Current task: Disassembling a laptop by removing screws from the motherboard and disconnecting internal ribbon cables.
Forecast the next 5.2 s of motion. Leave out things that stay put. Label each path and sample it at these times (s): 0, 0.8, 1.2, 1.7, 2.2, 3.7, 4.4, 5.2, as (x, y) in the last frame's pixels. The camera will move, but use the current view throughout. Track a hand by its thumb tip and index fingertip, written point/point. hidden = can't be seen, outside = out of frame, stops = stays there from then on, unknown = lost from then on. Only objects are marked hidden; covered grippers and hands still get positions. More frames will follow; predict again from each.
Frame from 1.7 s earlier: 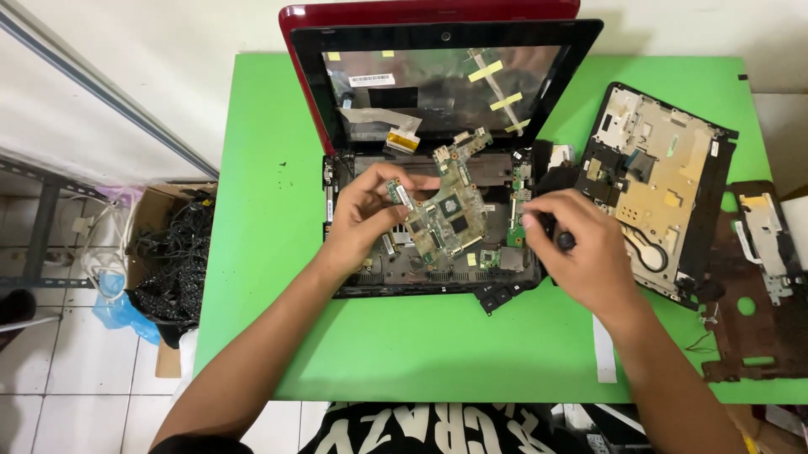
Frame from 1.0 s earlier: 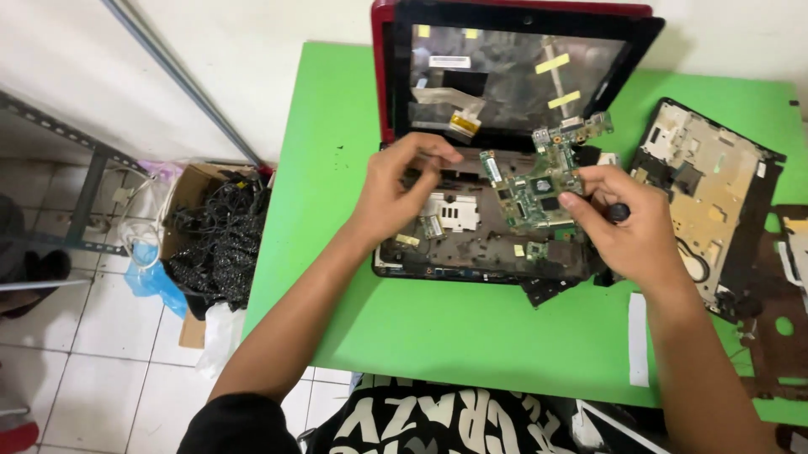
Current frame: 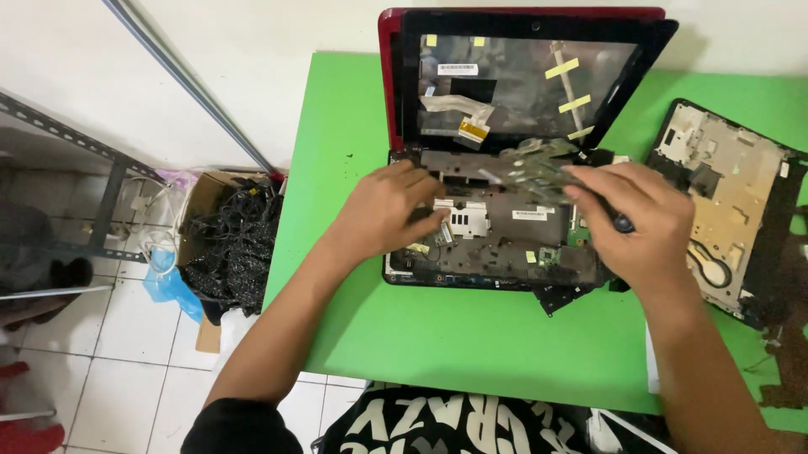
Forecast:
green laptop motherboard: (537, 174) (558, 169) (549, 163) (474, 197) (442, 214) (473, 175) (480, 180) (488, 187)
black-handled screwdriver: (619, 221) (634, 234) (630, 223) (525, 169) hidden (589, 162) (581, 154) (571, 153)
small ribbon cable with white-labelled connector: (443, 232) (452, 253) (437, 229) stops
left hand: (444, 212)/(435, 194) (437, 259)/(461, 246) (424, 190)/(436, 166) (389, 167)/(409, 130) (403, 156)/(419, 145) (429, 173)/(422, 164) (433, 195)/(417, 203) (452, 223)/(469, 220)
right hand: (572, 186)/(575, 167) (594, 181)/(603, 171) (575, 182)/(588, 160) (495, 164)/(479, 160) (446, 216)/(450, 185) (521, 204)/(510, 149) (523, 149)/(516, 132) (514, 168)/(505, 141)

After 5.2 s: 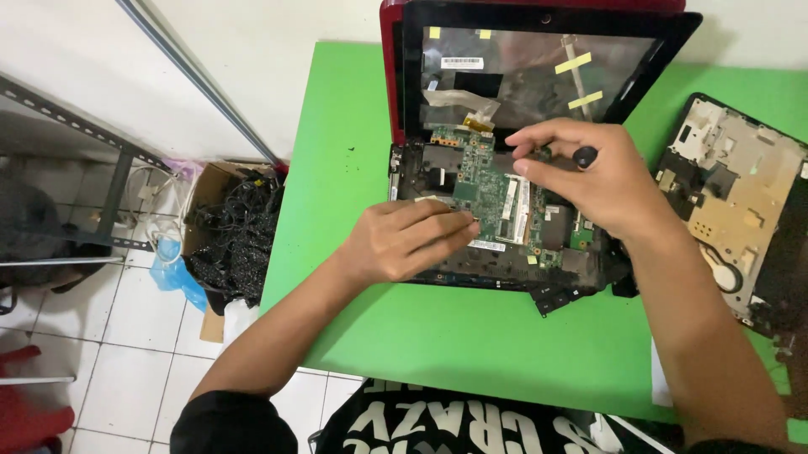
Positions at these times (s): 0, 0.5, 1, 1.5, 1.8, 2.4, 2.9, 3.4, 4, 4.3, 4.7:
green laptop motherboard: (495, 192) (504, 192) (518, 205) (484, 199) (465, 206) (458, 219) (451, 220) (448, 224) (450, 225) (448, 227) (443, 219)
black-handled screwdriver: (582, 156) (599, 144) (608, 149) (557, 166) hidden hidden hidden hidden hidden hidden hidden
thin black cable with white plug: hidden hidden hidden hidden hidden hidden (405, 129) (413, 137) (418, 139) (423, 140) (440, 161)
left hand: (457, 229)/(475, 227) (479, 230)/(482, 228) (448, 196)/(450, 154) (429, 209)/(428, 190) (424, 222)/(420, 206) (401, 183)/(397, 183) (392, 148)/(390, 140) (398, 152)/(397, 147) (402, 155)/(403, 149) (406, 158)/(407, 151) (413, 164)/(415, 155)
right hand: (522, 172)/(513, 145) (525, 138)/(529, 113) (528, 166)/(534, 131) (498, 174)/(511, 139) (490, 241)/(483, 147) (477, 213)/(465, 171) (469, 198)/(460, 174) (462, 199)/(456, 183) (464, 209)/(463, 185) (469, 273)/(455, 208) (474, 229)/(471, 222)

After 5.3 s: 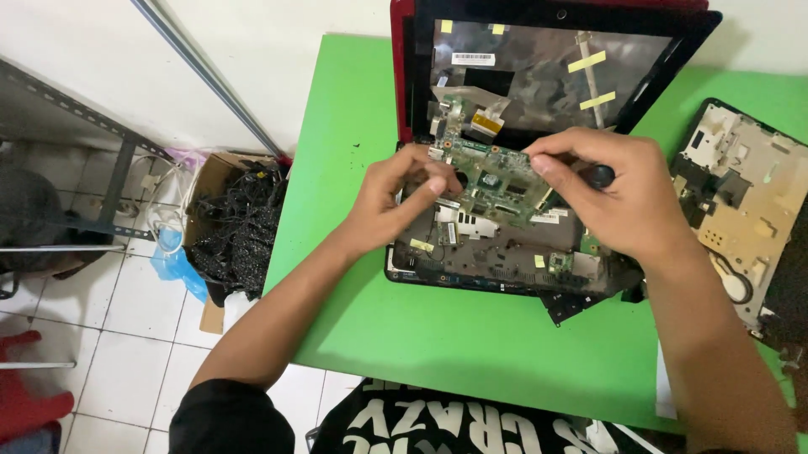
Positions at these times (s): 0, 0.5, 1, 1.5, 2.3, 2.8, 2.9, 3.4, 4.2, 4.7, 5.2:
green laptop motherboard: (490, 177) (499, 198) (486, 164) (464, 214) (461, 210) (458, 209) (461, 211) stops
black-handled screwdriver: (598, 177) (601, 156) (590, 157) hidden hidden hidden hidden hidden hidden hidden hidden
left hand: (442, 184)/(445, 180) (447, 196)/(443, 174) (431, 171)/(427, 150) (427, 192)/(416, 201) (412, 183)/(413, 160) (417, 177)/(418, 164) (423, 184)/(422, 170) (465, 254)/(465, 178) (461, 260)/(458, 179) (456, 259)/(459, 176) (460, 262)/(455, 187)
right hand: (538, 167)/(532, 152) (534, 158)/(529, 137) (537, 170)/(529, 157) (497, 261)/(493, 180) (491, 252)/(496, 189) (492, 251)/(496, 190) (494, 253)/(498, 191) (495, 251)/(500, 196) (497, 250)/(507, 189) stops

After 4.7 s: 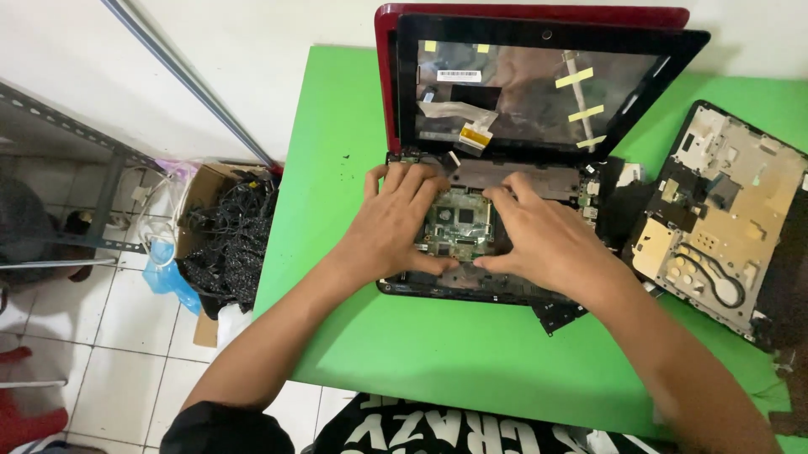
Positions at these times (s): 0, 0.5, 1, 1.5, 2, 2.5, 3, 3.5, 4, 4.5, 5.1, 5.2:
thin black cable with white plug: (449, 159) (449, 159) (449, 159) (449, 159) (423, 137) hidden hidden hidden hidden hidden hidden hidden
left hand: (446, 268)/(446, 186) (451, 271)/(443, 197) (438, 270)/(446, 192) (415, 172)/(421, 151) (416, 140)/(410, 136) (424, 144)/(420, 130) (435, 167)/(419, 151) (434, 164)/(424, 161) (441, 167)/(422, 157) (439, 162)/(423, 157) (427, 154)/(424, 152) (418, 153)/(426, 154)
right hand: (489, 259)/(494, 195) (488, 257)/(499, 196) (487, 264)/(496, 197) (491, 261)/(496, 193) (481, 257)/(477, 193) (483, 260)/(491, 193) (482, 258)/(493, 191) (483, 257)/(490, 197) (485, 253)/(491, 192) (485, 256)/(495, 193) (484, 252)/(485, 198) (488, 240)/(488, 197)

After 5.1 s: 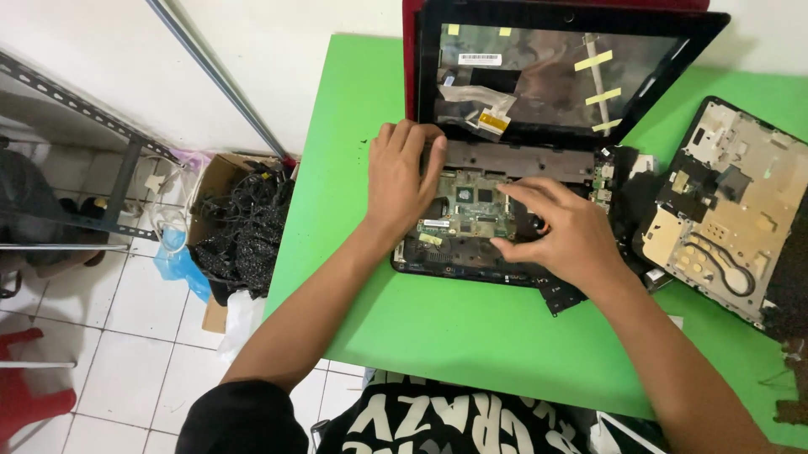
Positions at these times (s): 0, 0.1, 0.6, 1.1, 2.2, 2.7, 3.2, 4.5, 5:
green laptop motherboard: (467, 202) (470, 199) (475, 194) (473, 182) (475, 193) (473, 203) (467, 206) stops
small ribbon cable with white-labelled connector: hidden hidden (459, 224) (459, 224) (463, 256) (466, 271) (462, 250) stops
left hand: (444, 140)/(441, 139) (436, 138)/(444, 139) (440, 189)/(443, 195) (419, 143)/(428, 152) (449, 269)/(463, 256) (461, 264)/(463, 261) (438, 190)/(417, 143) (425, 177)/(420, 149) (422, 176)/(415, 149)
right hand: (496, 240)/(499, 187) (501, 227)/(502, 185) (522, 201)/(500, 190) (510, 209)/(501, 191) (499, 229)/(519, 208) (482, 236)/(512, 202) (483, 240)/(502, 189) (474, 247)/(497, 196) (473, 247)/(497, 194)

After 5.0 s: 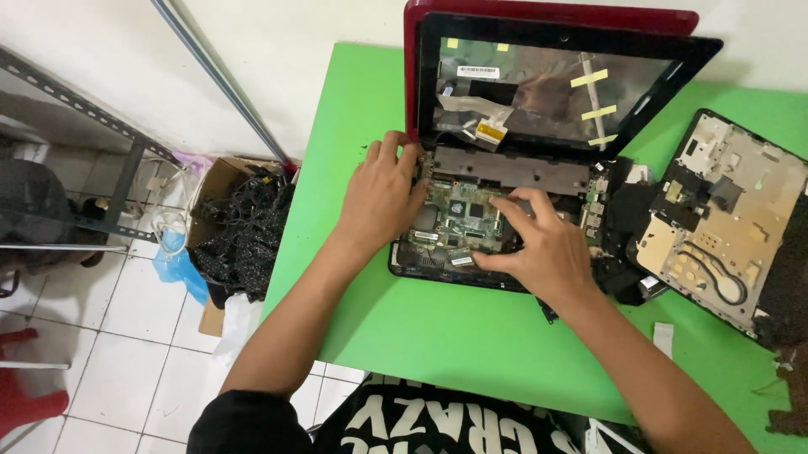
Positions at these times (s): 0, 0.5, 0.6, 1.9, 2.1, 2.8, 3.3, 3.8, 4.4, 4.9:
left hand: (421, 183)/(413, 155) (427, 209)/(417, 145) (426, 208)/(419, 150) (427, 204)/(422, 142) (430, 204)/(420, 145) (426, 200)/(421, 148) (419, 208)/(420, 149) stops

